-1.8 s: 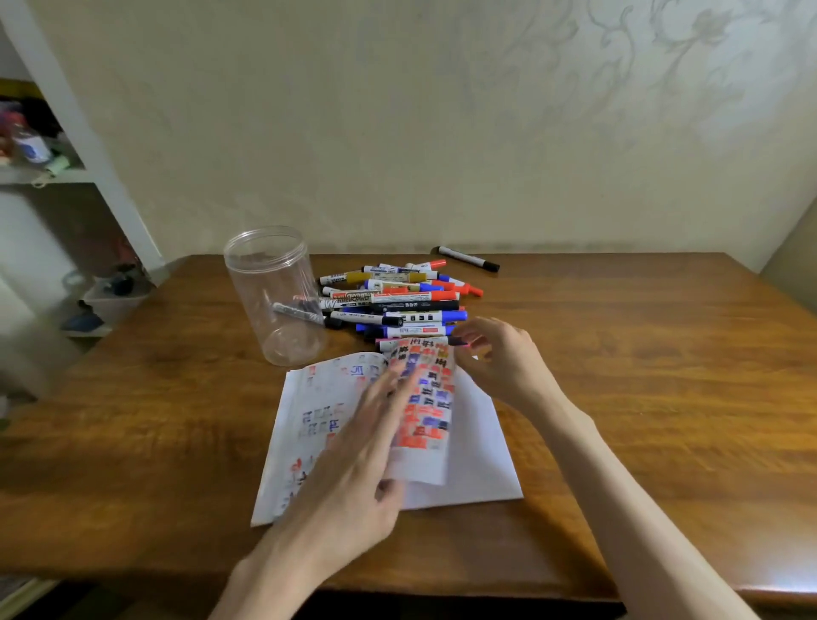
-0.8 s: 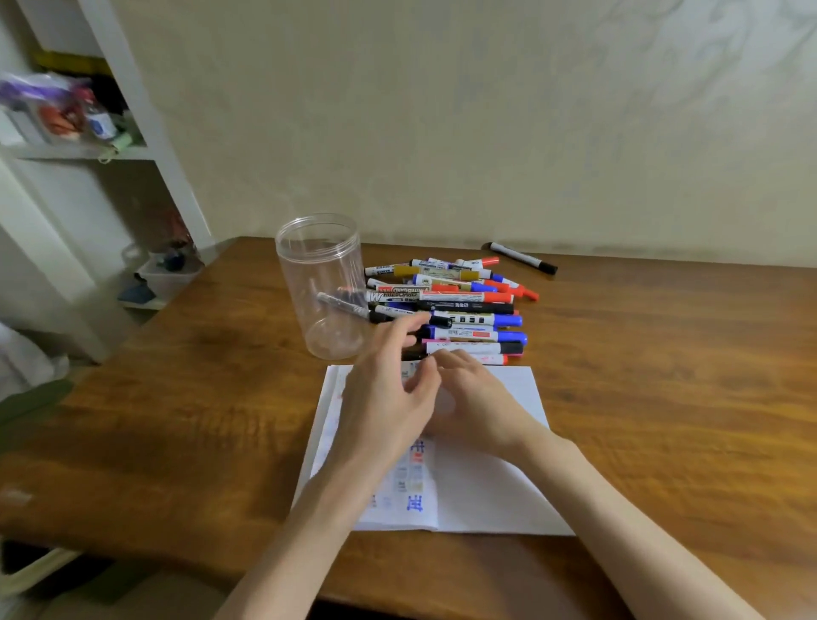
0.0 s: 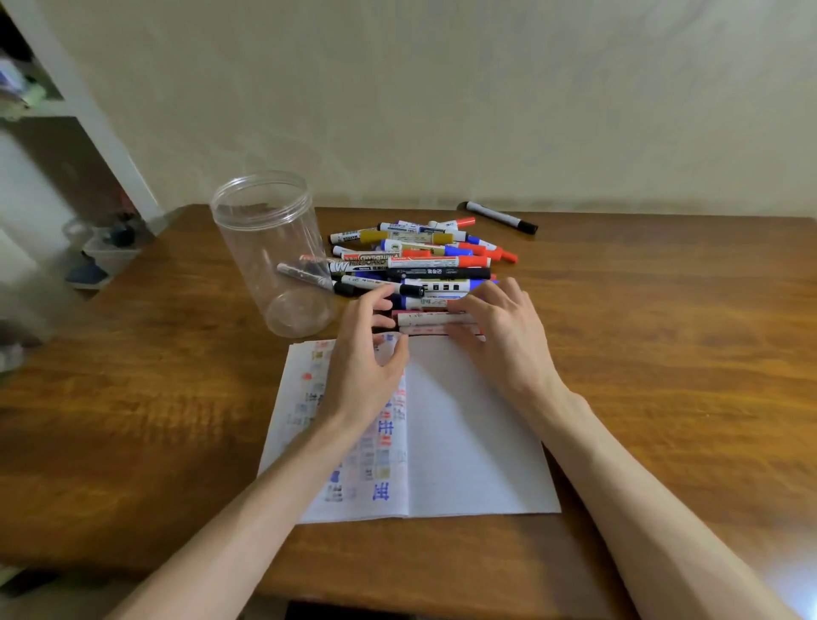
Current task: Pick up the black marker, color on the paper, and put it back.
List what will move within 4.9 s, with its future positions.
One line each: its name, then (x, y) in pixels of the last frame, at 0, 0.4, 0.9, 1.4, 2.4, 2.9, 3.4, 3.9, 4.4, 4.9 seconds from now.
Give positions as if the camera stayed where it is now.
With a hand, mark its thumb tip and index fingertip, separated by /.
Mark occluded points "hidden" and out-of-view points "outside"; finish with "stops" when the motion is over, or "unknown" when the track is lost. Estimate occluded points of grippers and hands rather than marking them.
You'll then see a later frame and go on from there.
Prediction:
black whiteboard marker: (431, 318) (443, 279) (460, 307) (518, 279) (452, 294) (449, 299) stops
black marker cap: (387, 320) (397, 325) (413, 334) (400, 330) (365, 329) stops
left hand: (407, 337)/(394, 285) (428, 327)/(397, 282) (429, 344)/(435, 325) (396, 328)/(415, 342) (388, 341)/(394, 327) (382, 332)/(388, 320) stops
right hand: (453, 329)/(459, 306) (456, 305)/(461, 304) (451, 302)/(446, 317) (494, 276)/(488, 294) (434, 292)/(434, 309) (430, 312)/(428, 322) (431, 313)/(432, 323) (432, 316)/(432, 327) (426, 320)/(425, 329) (429, 313)/(429, 323)

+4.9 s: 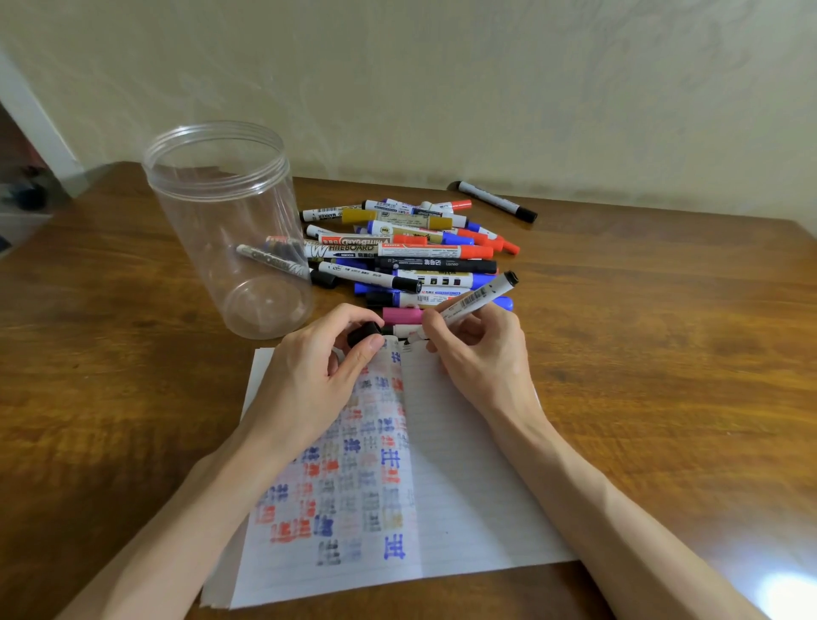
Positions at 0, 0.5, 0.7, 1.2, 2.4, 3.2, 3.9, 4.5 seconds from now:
black whiteboard marker: (463, 307) (462, 307) (466, 306) (472, 305) (432, 334) (429, 328) (585, 286) (629, 309)
black marker cap: (364, 334) (364, 333) (365, 333) (375, 335) (368, 333) (367, 324) (547, 260) (593, 285)
left hand: (379, 339)/(381, 320) (380, 339)/(382, 321) (379, 338)/(383, 322) (386, 338)/(398, 319) (383, 343)/(386, 317) (381, 333)/(388, 304) (427, 404)/(427, 335) (430, 347)/(435, 319)
right hand: (430, 314)/(432, 327) (432, 316)/(431, 330) (435, 319)/(434, 330) (439, 314)/(436, 325) (437, 345)/(424, 332) (428, 339)/(416, 324) (579, 288)/(577, 274) (614, 310)/(624, 296)

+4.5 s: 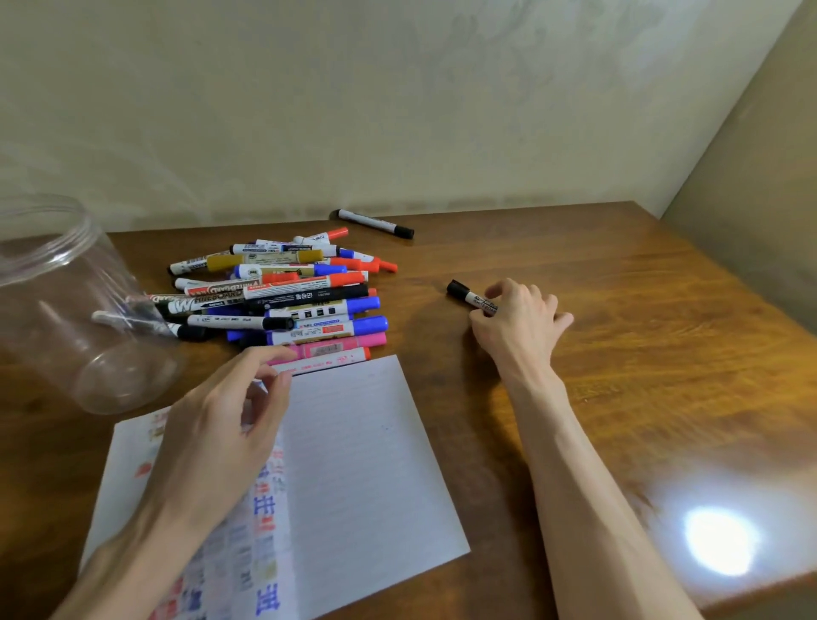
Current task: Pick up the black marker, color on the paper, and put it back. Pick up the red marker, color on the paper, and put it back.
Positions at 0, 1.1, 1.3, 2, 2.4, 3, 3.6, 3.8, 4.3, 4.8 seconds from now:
white marker with red end: (317, 363) (335, 358) (332, 347) (348, 327) (357, 320) (385, 308) (358, 326) (363, 324) stops
black marker cap: hidden (264, 372) (260, 365) (254, 369) (257, 369) (235, 369) (228, 370) (226, 367) stops
left hand: (292, 384)/(295, 355) (238, 360)/(251, 345) (235, 360)/(247, 343) (266, 368)/(274, 349) (269, 366)/(289, 355) (253, 370)/(265, 380) (244, 364)/(254, 377) (241, 360)/(253, 373) (241, 359)/(251, 371) (233, 355)/(248, 374)
right hand: (484, 309)/(492, 293) (334, 362)/(336, 342) (341, 348)/(342, 333) (290, 342)/(286, 346) (293, 342)/(291, 344) (323, 322)/(324, 338) (297, 351)/(299, 369) (306, 351)/(313, 371) stops

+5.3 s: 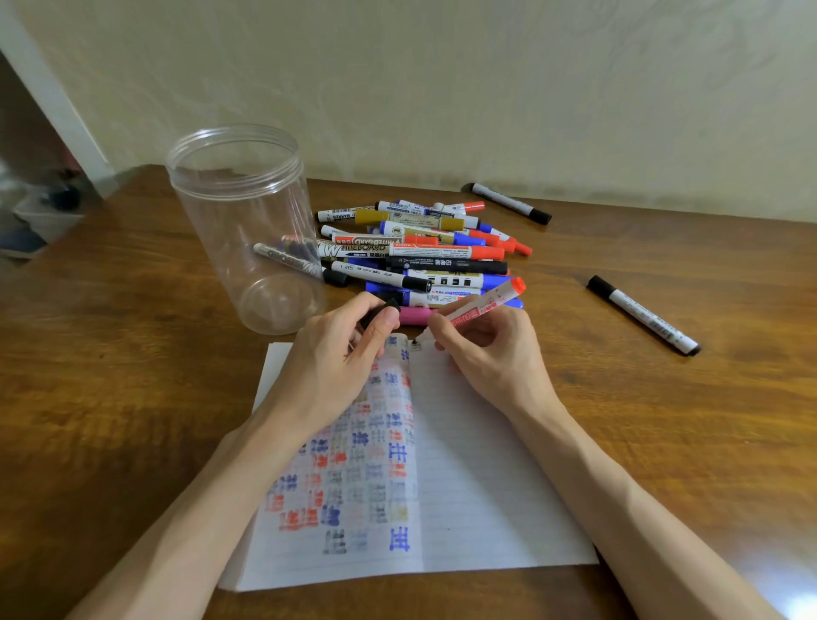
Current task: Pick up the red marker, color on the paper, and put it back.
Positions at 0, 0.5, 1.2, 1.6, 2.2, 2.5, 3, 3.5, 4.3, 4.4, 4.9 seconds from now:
white marker with red end: (474, 308) (478, 307) (480, 307) (507, 294) (478, 302) (463, 307) (451, 315) (446, 311) (582, 284) (606, 294) (655, 308)
black marker cap: (378, 313) (378, 313) (387, 317) (398, 325) (398, 317) (389, 317) (388, 316) (384, 312) (516, 256) (545, 266) (605, 287)
left hand: (392, 309)/(396, 317) (393, 310)/(395, 315) (394, 318)/(405, 296) (401, 336)/(411, 306) (404, 326)/(414, 301) (393, 323)/(407, 299) (386, 318)/(400, 296) (386, 314)/(400, 291) (438, 401)/(409, 362) (421, 405)/(400, 379) (475, 325)/(458, 310)
right hand: (435, 313)/(439, 334) (443, 313)/(444, 332) (442, 318)/(442, 335) (464, 298)/(459, 306) (442, 310)/(438, 309) (464, 300)/(452, 314) (457, 327)/(446, 310) (454, 327)/(443, 307) (542, 283)/(553, 285) (566, 287)/(577, 288) (599, 309)/(618, 290)

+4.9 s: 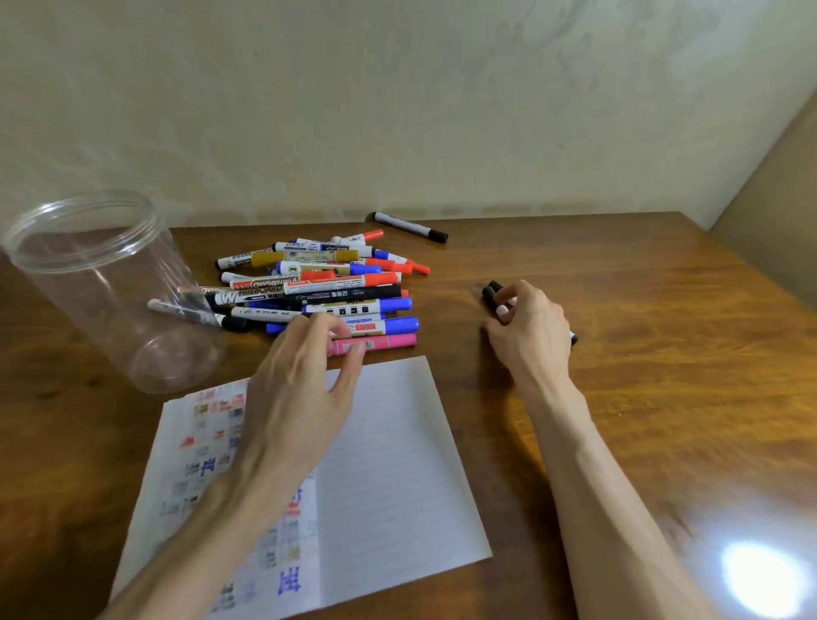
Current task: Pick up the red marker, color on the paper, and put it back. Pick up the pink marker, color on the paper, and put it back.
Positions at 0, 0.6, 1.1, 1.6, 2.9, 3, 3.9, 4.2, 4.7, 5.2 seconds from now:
white marker with red end: (506, 312) (494, 317) (477, 335) stops
pink highlighter: (365, 343) (365, 343) (365, 343) (362, 344) (453, 281) (502, 269) (392, 337) (397, 333) stops
black marker cap: (489, 295) (469, 297) (459, 300) (448, 303) stops
pink highlighter cap: (336, 346) (336, 346) (336, 346) (310, 353) (288, 345) (262, 335) (274, 343) stops
left hand: (362, 351)/(346, 339) (327, 362)/(314, 335) (304, 351)/(294, 328) (310, 362)/(298, 323) (289, 341)/(308, 341) (268, 335)/(285, 332) (282, 342)/(289, 331) stops
right hand: (489, 315)/(504, 295) (463, 310)/(487, 287) (384, 332)/(389, 323) (371, 348)/(377, 330) (398, 275)/(389, 310) (444, 261)/(428, 291) (335, 351)/(342, 353) (342, 349)/(346, 347) (338, 356)/(342, 350) (338, 363)/(345, 357)

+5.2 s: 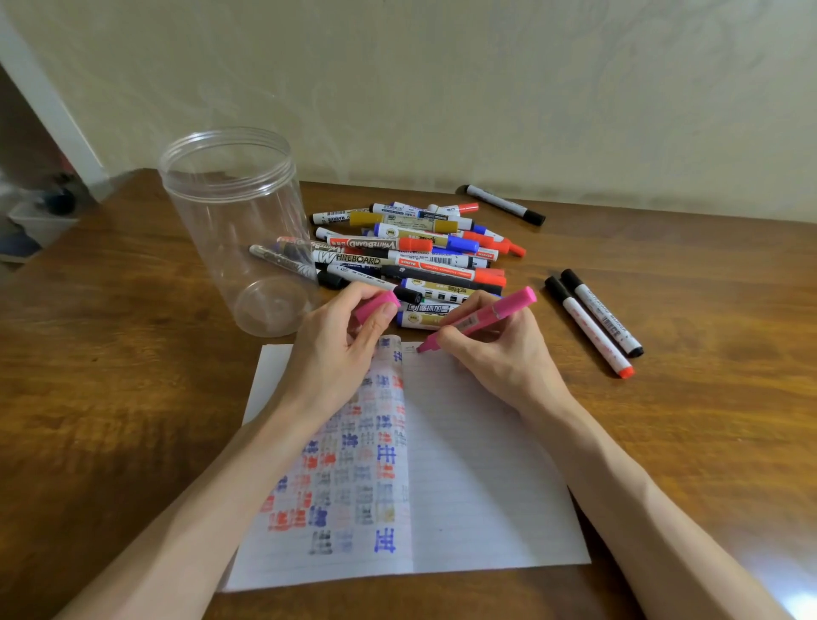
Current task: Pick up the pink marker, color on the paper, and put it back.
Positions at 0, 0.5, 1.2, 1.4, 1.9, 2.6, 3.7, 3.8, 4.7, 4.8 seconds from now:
pink highlighter: (477, 320) (467, 325) (471, 323) (474, 322) (477, 322) (465, 309) (440, 319) (437, 323) (548, 299) (562, 304)
pink highlighter cap: (377, 306) (377, 304) (377, 305) (378, 304) (380, 305) (399, 319) (386, 313) (387, 309) (529, 271) (545, 279)
left hand: (393, 306)/(393, 291) (391, 306)/(391, 291) (392, 306)/(392, 292) (391, 306)/(393, 293) (395, 305)/(398, 295) (414, 331)/(414, 303) (404, 326)/(404, 300) (405, 324)/(405, 298) (418, 319)/(411, 268) (419, 321)/(412, 270)
right hand: (437, 333)/(446, 329) (430, 336)/(435, 327) (436, 334)/(439, 326) (440, 333)/(441, 328) (442, 333)/(443, 330) (445, 309)/(442, 305) (451, 328)/(446, 313) (440, 336)/(438, 318) (540, 302)/(552, 300) (555, 308)/(568, 299)

